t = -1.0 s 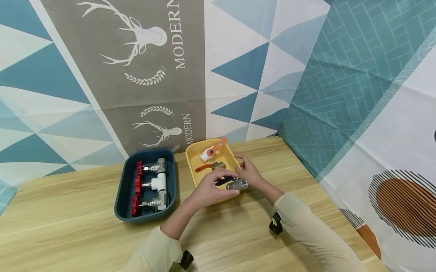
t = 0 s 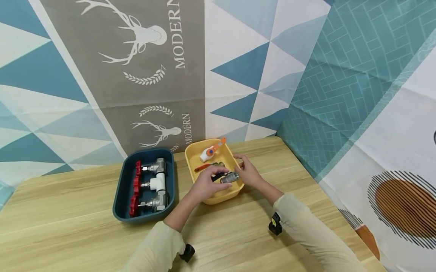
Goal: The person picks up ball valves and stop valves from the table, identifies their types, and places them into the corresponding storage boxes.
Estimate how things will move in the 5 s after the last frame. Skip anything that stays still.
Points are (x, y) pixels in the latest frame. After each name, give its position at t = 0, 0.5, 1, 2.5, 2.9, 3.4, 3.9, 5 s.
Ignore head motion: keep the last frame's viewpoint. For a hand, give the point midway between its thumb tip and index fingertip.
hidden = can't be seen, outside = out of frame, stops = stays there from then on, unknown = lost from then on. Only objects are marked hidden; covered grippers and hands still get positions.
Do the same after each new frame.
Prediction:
left hand: (227, 180) (225, 180) (225, 181) (225, 183) (225, 182) (224, 182) (224, 184) (217, 171)

